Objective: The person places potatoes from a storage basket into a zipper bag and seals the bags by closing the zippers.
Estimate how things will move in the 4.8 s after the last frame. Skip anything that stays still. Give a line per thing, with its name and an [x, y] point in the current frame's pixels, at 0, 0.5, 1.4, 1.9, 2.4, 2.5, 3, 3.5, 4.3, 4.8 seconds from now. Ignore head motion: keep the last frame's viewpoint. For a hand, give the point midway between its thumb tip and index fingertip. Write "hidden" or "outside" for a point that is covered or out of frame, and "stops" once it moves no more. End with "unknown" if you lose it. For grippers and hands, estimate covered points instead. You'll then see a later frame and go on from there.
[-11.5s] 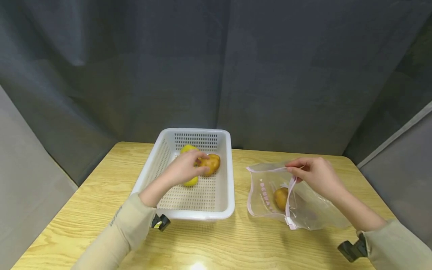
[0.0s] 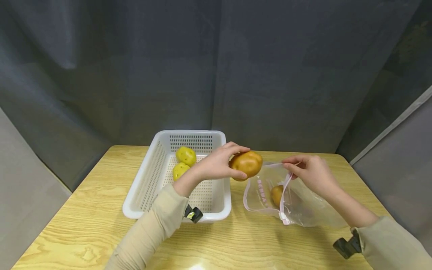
large brown potato: [246, 164] [252, 169] [261, 175] [262, 178] [267, 183] [268, 183] [270, 183] [271, 183] [270, 183] [269, 179]
clear zipper bag with pink seal: [290, 197] [290, 195] [289, 193] [288, 191] [288, 189] [289, 188] [288, 185] [288, 187] [287, 190] [286, 191]
left hand: [254, 162] [260, 167] [268, 174] [269, 175] [273, 179] [274, 179] [277, 177] [277, 179] [276, 178] [273, 176]
right hand: [287, 164] [287, 161] [288, 159] [288, 157] [289, 154] [290, 153] [290, 151] [289, 152] [287, 154] [284, 157]

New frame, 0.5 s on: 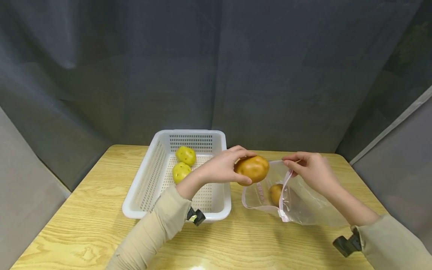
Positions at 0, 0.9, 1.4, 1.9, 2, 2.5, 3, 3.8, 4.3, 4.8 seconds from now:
large brown potato: [252, 169] [262, 175] [262, 177] [267, 183] [268, 183] [270, 183] [271, 183] [271, 182] stops
clear zipper bag with pink seal: [290, 195] [289, 192] [288, 191] [288, 189] [289, 188] [288, 185] [288, 187] [287, 190] stops
left hand: [260, 167] [268, 173] [269, 175] [273, 179] [274, 179] [277, 177] [277, 179] [276, 178] [273, 176] [273, 174]
right hand: [288, 161] [288, 158] [288, 157] [289, 154] [290, 153] [290, 151] [289, 152] [287, 154] [285, 157] [285, 158]

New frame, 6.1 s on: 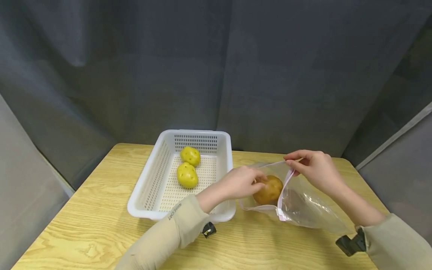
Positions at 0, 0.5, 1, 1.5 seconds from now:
left hand: [271, 183] [266, 180] [260, 170] [252, 164]

